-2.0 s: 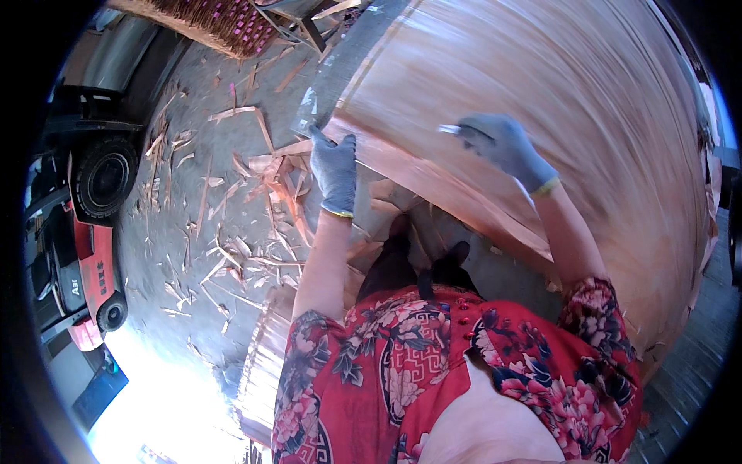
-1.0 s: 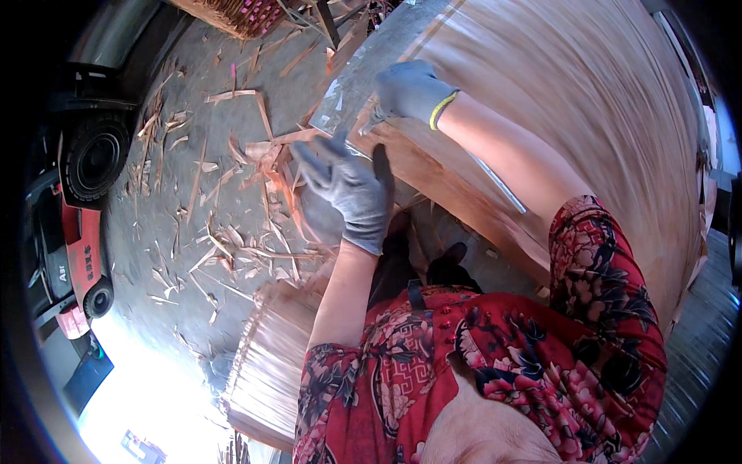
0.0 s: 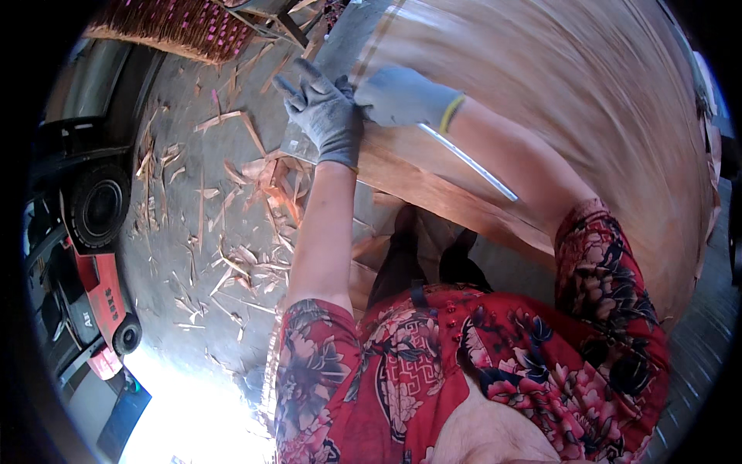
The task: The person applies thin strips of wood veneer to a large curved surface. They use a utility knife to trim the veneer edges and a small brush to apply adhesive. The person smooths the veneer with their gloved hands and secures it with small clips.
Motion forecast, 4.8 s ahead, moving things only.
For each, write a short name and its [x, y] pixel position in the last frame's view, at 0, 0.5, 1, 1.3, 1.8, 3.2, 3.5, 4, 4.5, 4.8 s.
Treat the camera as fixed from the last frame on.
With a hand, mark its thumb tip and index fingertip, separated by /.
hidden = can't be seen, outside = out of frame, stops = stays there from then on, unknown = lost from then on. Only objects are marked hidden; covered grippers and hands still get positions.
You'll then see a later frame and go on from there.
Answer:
white tape strip: [464, 158] [524, 143] [426, 180] [433, 169] [447, 171] [569, 285] [561, 257] [540, 234] [529, 250] [528, 249]
left hand: [343, 79]/[295, 63] [348, 78]/[295, 62] [303, 210]/[248, 229] [335, 205]/[275, 215] [367, 177]/[340, 149] [523, 249]/[549, 210] [516, 241]/[543, 211] [522, 243]/[550, 230] [506, 245]/[533, 243] [500, 240]/[528, 242]
right hand: [367, 110]/[365, 104] [500, 68]/[487, 68] [356, 148]/[354, 145] [346, 144]/[349, 141] [360, 140]/[363, 128] [568, 298]/[555, 294] [562, 269]/[552, 267] [543, 237]/[532, 254] [534, 255]/[532, 262] [530, 255]/[529, 264]

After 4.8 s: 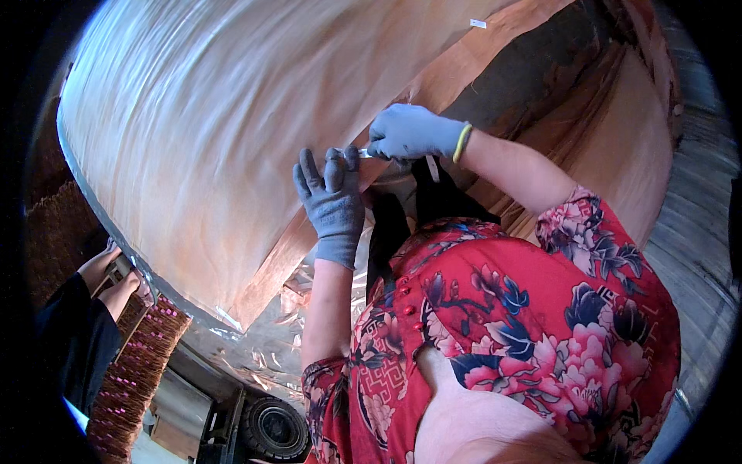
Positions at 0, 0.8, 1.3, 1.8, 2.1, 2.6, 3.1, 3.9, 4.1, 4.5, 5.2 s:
white tape strip: [366, 153] [398, 87] [444, 138] [394, 145] [496, 179] [479, 147] [502, 127] [508, 115] [493, 120] [497, 128] [503, 134]
black utility knife: hidden hidden hidden hidden hidden hidden hidden hidden [427, 56] [435, 72] [317, 116]
left hand: [350, 179]/[358, 151] [378, 145]/[356, 99] [382, 168]/[387, 134] [322, 222]/[325, 202] [365, 160]/[357, 121] [321, 133]/[304, 94] [208, 231]/[190, 206] [324, 132]/[300, 86] [376, 105]/[369, 48] [357, 95]/[350, 34] [459, 135]/[459, 89]
right hand: [372, 154]/[390, 150] [402, 87]/[414, 99] [402, 138]/[413, 139] [392, 151]/[397, 156] [491, 149]/[488, 158] [485, 139]/[479, 142] [519, 122]/[510, 120] [520, 116]/[514, 115] [498, 110]/[492, 111] [499, 122]/[491, 127] [506, 128]/[499, 136]

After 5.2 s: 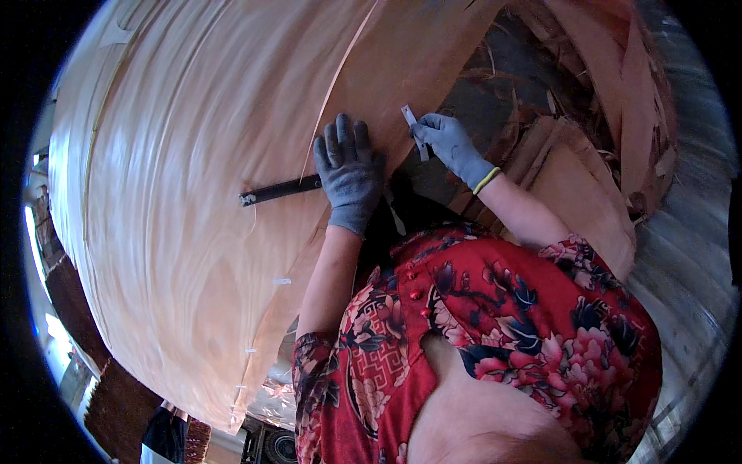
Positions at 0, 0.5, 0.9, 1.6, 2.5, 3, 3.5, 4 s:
white tape strip: [415, 130] [410, 103] [423, 118] [398, 99] [424, 124] [465, 72] [531, 96] [431, 108]
left hand: [381, 155]/[358, 123] [389, 161]/[375, 130] [387, 164]/[371, 133] [401, 144]/[388, 110] [341, 204]/[339, 181] [260, 297]/[243, 284] [270, 310]/[259, 295] [331, 207]/[277, 157]
right hand: [414, 124]/[414, 133] [423, 108]/[433, 111] [437, 122]/[438, 129] [403, 99]/[424, 106] [422, 114]/[410, 115] [459, 32]/[454, 34] [531, 73]/[530, 70] [402, 121]/[421, 101]

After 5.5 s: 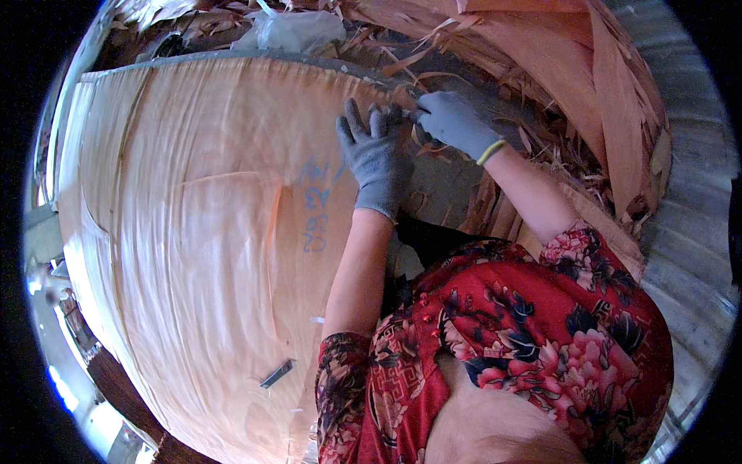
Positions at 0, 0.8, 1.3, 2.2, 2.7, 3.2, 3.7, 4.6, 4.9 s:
white tape strip: [408, 114] [368, 131] [365, 134] [329, 198] [322, 228] [316, 257] [311, 284] hidden hidden
left hand: [399, 138]/[403, 108] [363, 189]/[334, 159] [376, 170]/[357, 142] [328, 238]/[293, 220] [366, 187]/[354, 173] [359, 230]/[343, 211] [341, 279]/[311, 291] [345, 232]/[315, 237] [341, 228]/[311, 236]
right hand: [416, 110]/[427, 112] [384, 137]/[384, 141] [367, 135]/[391, 137] [346, 192]/[359, 190] [370, 181]/[375, 178] [360, 189]/[355, 193] [319, 263]/[317, 259] [317, 235]/[319, 219] [334, 234]/[334, 224]

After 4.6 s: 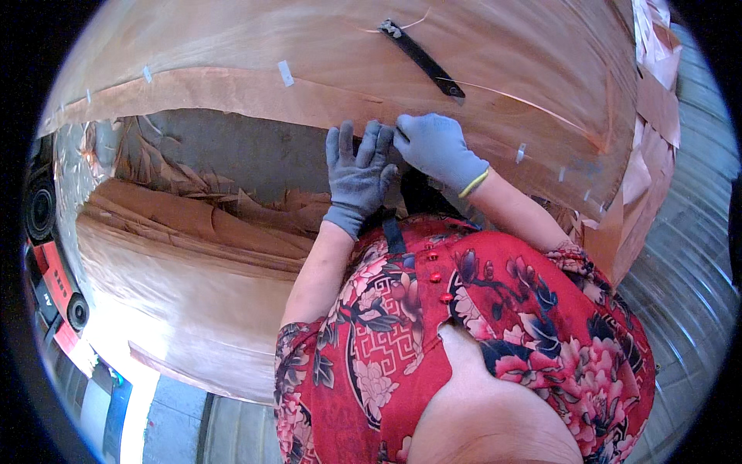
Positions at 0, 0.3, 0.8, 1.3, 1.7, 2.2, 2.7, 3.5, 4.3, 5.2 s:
white tape strip: hidden hidden [382, 102] [424, 103] [441, 118] [441, 118] hidden hidden hidden hidden
black utility knife: [422, 59] [422, 59] [422, 59] [422, 59] [461, 68] [485, 51] [208, 75] hidden hidden hidden
left hand: [392, 166]/[388, 130] [395, 160]/[388, 124] [403, 158]/[398, 121] [422, 163]/[421, 127] [403, 176]/[402, 149] [309, 259]/[288, 252] [243, 233]/[234, 227] [62, 199]/[68, 185] [60, 169]/[60, 166] unknown
right hand: [395, 134]/[410, 136] [395, 155]/[405, 154] [390, 104]/[403, 98] [438, 93]/[450, 89] [464, 65]/[475, 58] [463, 39]/[468, 39] [290, 19]/[288, 27] [57, 186]/[46, 181] unknown

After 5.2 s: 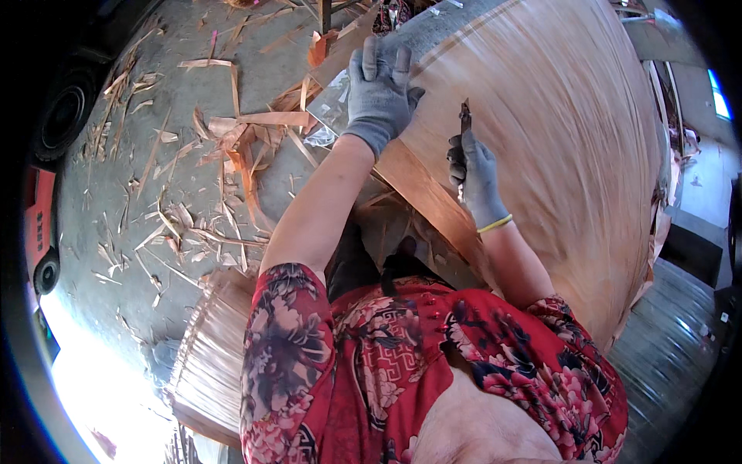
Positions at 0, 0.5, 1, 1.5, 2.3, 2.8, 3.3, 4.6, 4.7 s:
black utility knife: [464, 137] [457, 138] [403, 170] [408, 182] [463, 229] [477, 239] [504, 268] [515, 285] [516, 286]
left hand: [422, 89]/[409, 45] [333, 113]/[253, 98] [372, 147]/[283, 115] [384, 158]/[301, 123] [366, 141]/[290, 122] [431, 191]/[360, 174] [415, 179]/[355, 171] [499, 268]/[472, 251] [502, 270]/[477, 250]
right hand: [468, 133]/[456, 145] [465, 143]/[450, 151] [415, 191]/[421, 181] [429, 203]/[432, 199] [474, 246]/[480, 244] [491, 257]/[493, 253] [512, 282]/[514, 279] [525, 298]/[525, 295] [526, 298]/[526, 295]

